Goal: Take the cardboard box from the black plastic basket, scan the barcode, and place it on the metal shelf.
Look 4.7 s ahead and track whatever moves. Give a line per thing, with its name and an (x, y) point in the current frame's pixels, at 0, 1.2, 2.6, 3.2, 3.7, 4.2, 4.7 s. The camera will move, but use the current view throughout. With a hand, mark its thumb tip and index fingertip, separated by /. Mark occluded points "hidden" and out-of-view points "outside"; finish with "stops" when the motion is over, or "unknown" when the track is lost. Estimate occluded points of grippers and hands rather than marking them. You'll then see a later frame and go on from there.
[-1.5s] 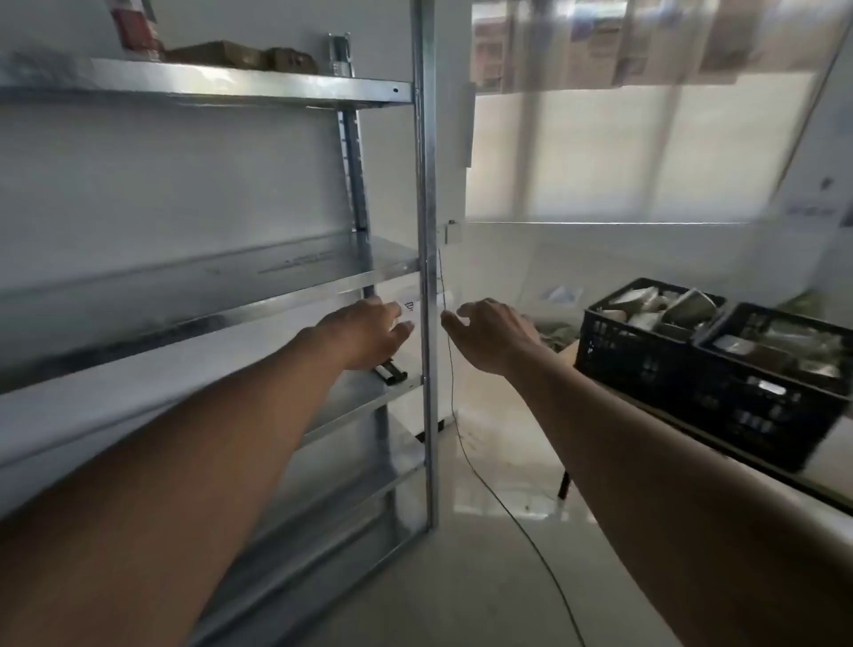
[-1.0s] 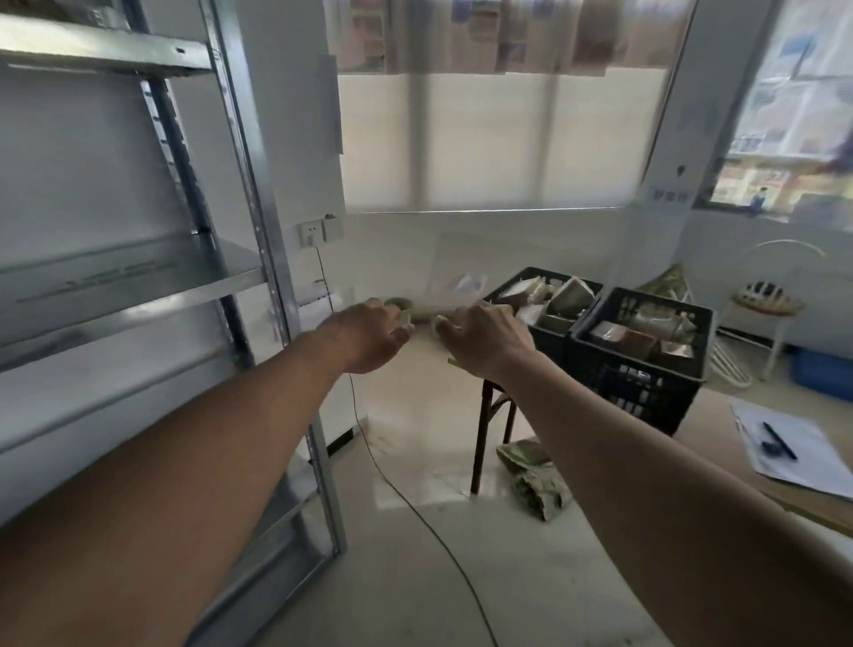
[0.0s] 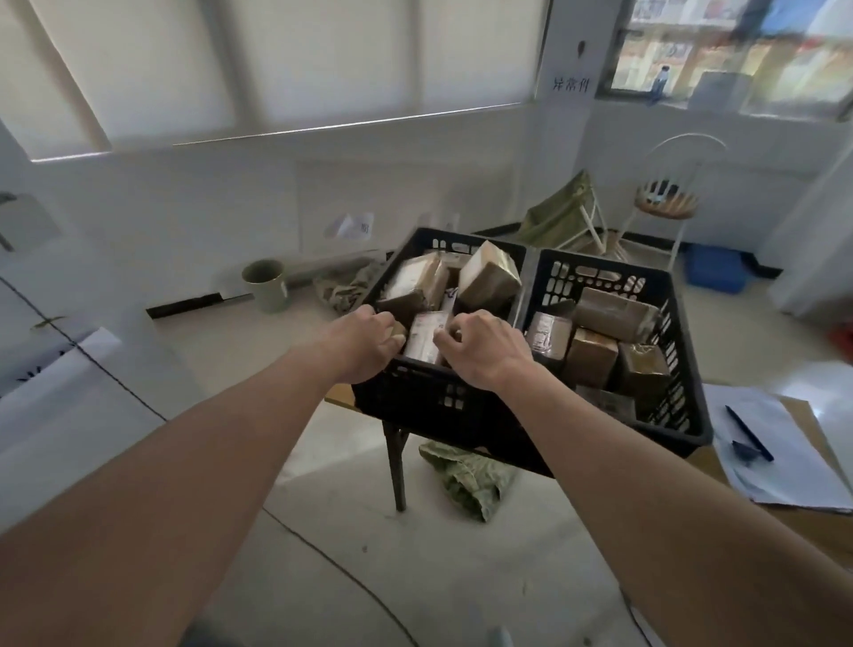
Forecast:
brown cardboard box with barcode label: (414, 284) (420, 276) (369, 181) (243, 301) outside outside outside
left hand: (398, 334)/(387, 331) (403, 292)/(400, 281) (374, 222)/(334, 170) (273, 380)/(154, 290) outside outside outside
right hand: (437, 328)/(452, 339) (424, 287)/(443, 259) (397, 209)/(396, 174) (289, 295)/(256, 253) outside outside outside

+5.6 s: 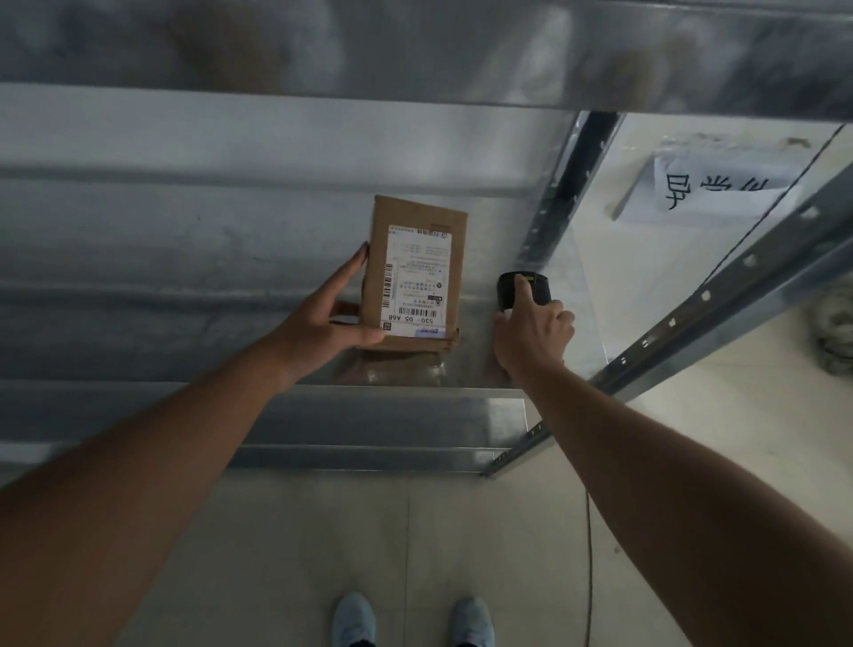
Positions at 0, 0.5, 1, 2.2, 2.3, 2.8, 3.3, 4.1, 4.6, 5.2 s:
brown cardboard box with barcode label: (414, 276) (390, 283) (227, 382) outside outside outside hidden hidden hidden hidden
black handheld barcode scanner: (522, 296) (514, 332) (443, 442) hidden hidden hidden hidden hidden hidden hidden
left hand: (384, 339)/(372, 246) (366, 365)/(332, 244) (219, 486)/(149, 328) outside outside outside outside unknown
right hand: (507, 313)/(521, 280) (516, 295)/(503, 310) (454, 373)/(413, 398) unknown

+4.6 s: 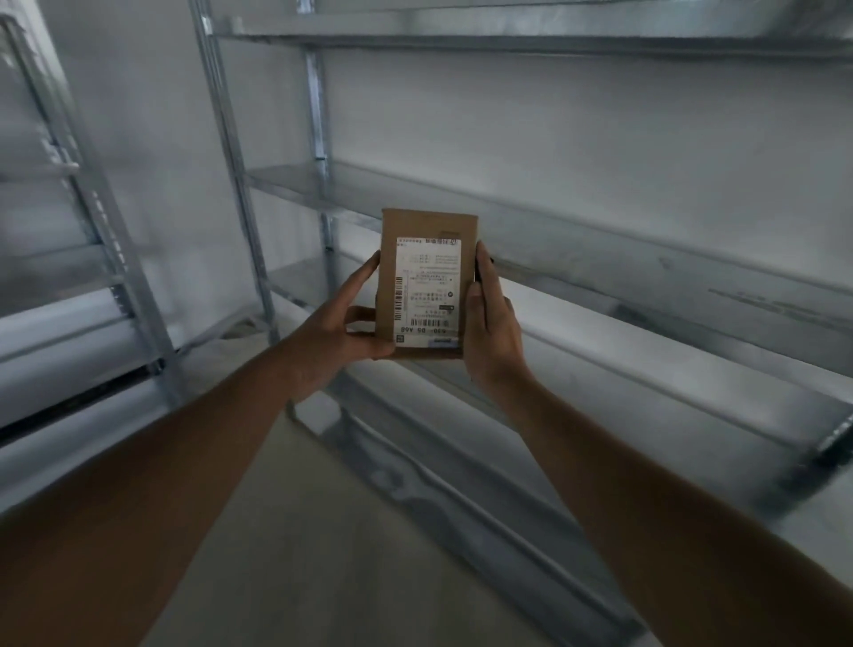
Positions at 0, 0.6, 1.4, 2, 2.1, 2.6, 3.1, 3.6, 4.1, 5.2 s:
brown cardboard box with barcode label: (426, 284) (256, 213) (239, 158) (238, 138) (245, 139) (276, 148) (281, 156) (276, 153) (257, 143) hidden
black handheld barcode scanner: (478, 283) (301, 214) (268, 159) (264, 158) (271, 158) (296, 168) (304, 173) (307, 164) (301, 147) (350, 283)
left hand: (397, 354)/(383, 258) (237, 250)/(224, 190) (226, 180)/(212, 138) (229, 152)/(232, 123) (237, 152)/(241, 125) (268, 150)/(278, 134) (279, 147)/(294, 144) (281, 140)/(291, 140) (277, 144)/(290, 131) (331, 262)/(369, 253)
right hand: (473, 284)/(483, 245) (293, 214)/(307, 189) (263, 158)/(271, 140) (260, 136)/(273, 126) (266, 136)/(279, 126) (294, 139)/(298, 135) (298, 152)/(304, 151) (303, 140)/(316, 132) (296, 146)/(309, 137) (338, 283)/(370, 267)

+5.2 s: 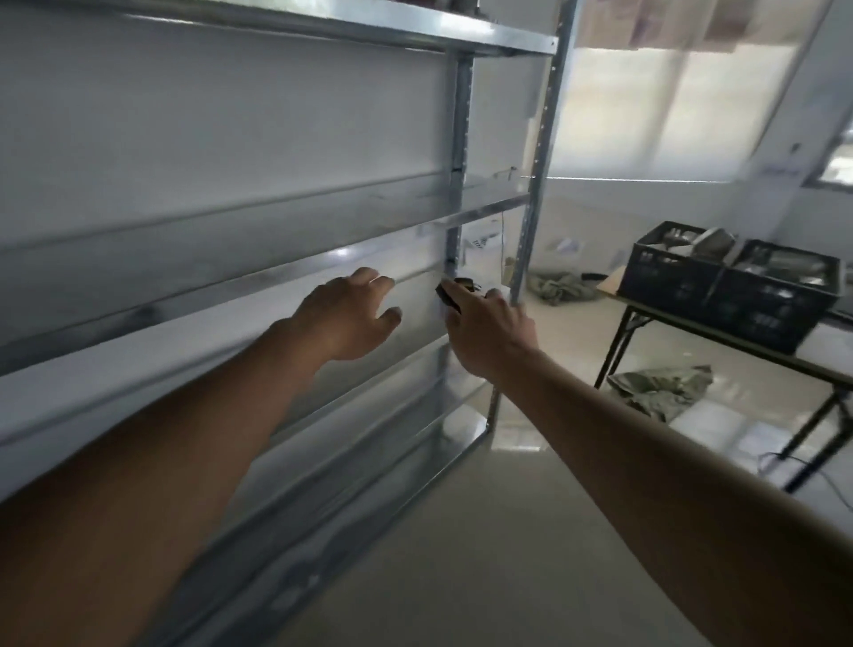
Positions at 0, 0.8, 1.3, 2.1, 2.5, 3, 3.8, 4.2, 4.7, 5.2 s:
taped cardboard box with white label and red sticker: (712, 244) (712, 244) (712, 244) (712, 244) (712, 244) (713, 243) (716, 243) (723, 242) (711, 221) (705, 200)
black handheld barcode scanner: (454, 295) (652, 246) (702, 232) (712, 223) (733, 221) (747, 220) (752, 221) (760, 217) (739, 206) (728, 196)
left hand: (399, 307)/(391, 278) (609, 247)/(604, 232) (666, 233)/(662, 221) (686, 223)/(682, 222) (707, 221)/(701, 221) (716, 225)/(711, 228) (736, 224)/(710, 238) (737, 224)/(718, 228) (714, 214)/(714, 196) (700, 201)/(709, 177)
right hand: (448, 305)/(443, 274) (646, 251)/(649, 234) (699, 235)/(701, 224) (709, 224)/(712, 218) (731, 221)/(733, 217) (745, 220)/(746, 216) (750, 222)/(754, 218) (757, 218)/(762, 213) (740, 203)/(739, 200) (728, 194)/(724, 192)

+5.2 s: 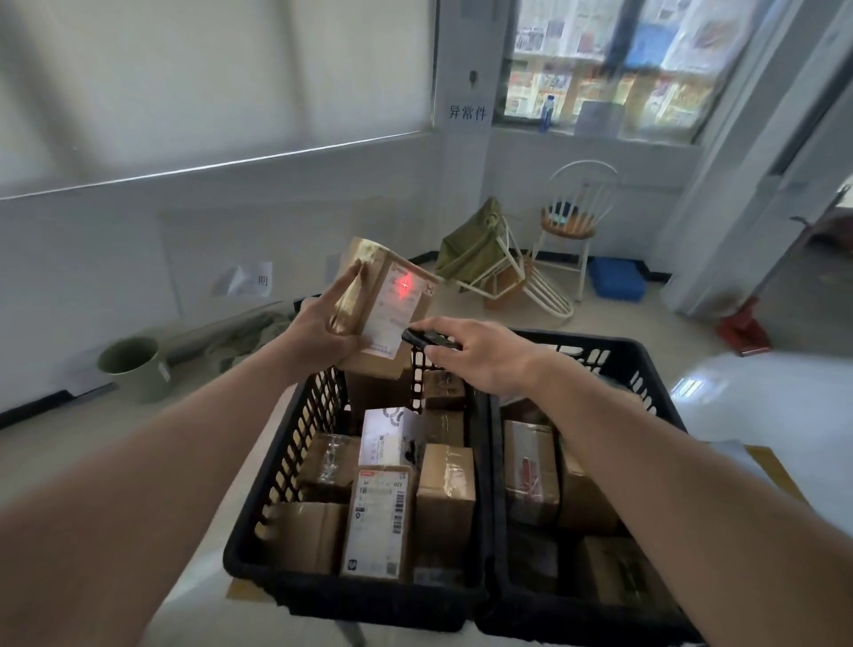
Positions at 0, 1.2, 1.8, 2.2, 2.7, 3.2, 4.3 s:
taped cardboard box with white label and red sticker: (384, 300) (361, 283) (368, 276) (244, 392) hidden hidden hidden
black handheld barcode scanner: (429, 339) (414, 327) (436, 252) (330, 312) hidden hidden hidden
left hand: (367, 341)/(363, 261) (343, 317)/(330, 238) (357, 333)/(309, 236) (255, 494)/(77, 357) unknown
right hand: (427, 344)/(414, 321) (409, 332)/(397, 304) (430, 256)/(428, 204) (346, 333)/(300, 261) unknown

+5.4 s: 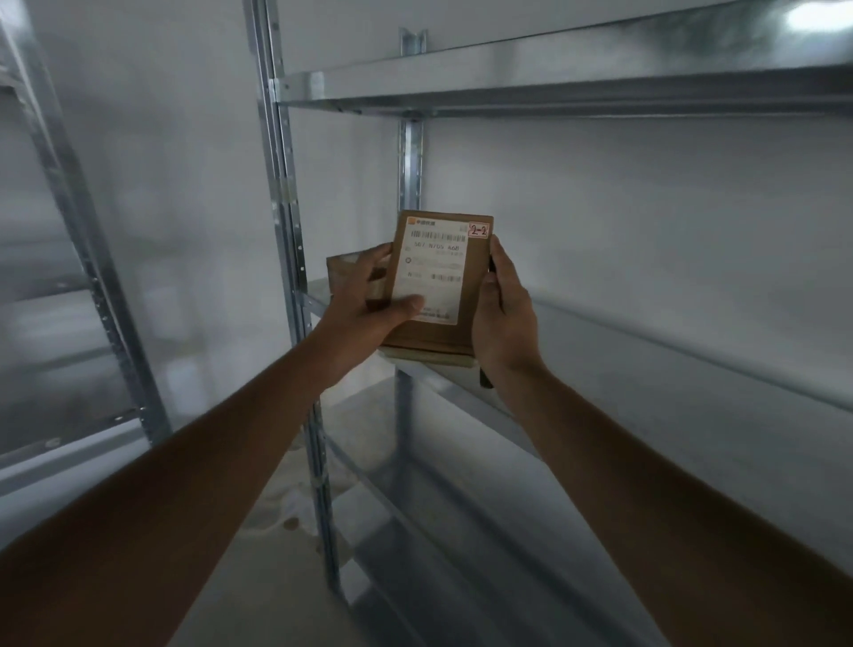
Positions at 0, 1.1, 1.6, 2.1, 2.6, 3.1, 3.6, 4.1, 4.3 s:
taped cardboard box with white label and red sticker: (437, 287) (462, 313) (459, 318) (455, 315) (453, 301) (453, 301) hidden hidden hidden
black handheld barcode scanner: (488, 320) (440, 321) (440, 322) (452, 262) (472, 303) (708, 554) hidden hidden hidden
left hand: (419, 304)/(401, 250) (398, 263)/(414, 258) (396, 268)/(411, 269) (414, 268)/(425, 246) (432, 303)/(457, 276) (572, 483)/(635, 432) unknown
right hand: (495, 274)/(493, 241) (450, 280)/(453, 264) (448, 282)/(461, 265) (447, 264)/(455, 246) (458, 310)/(481, 282) (666, 554)/(724, 500) unknown

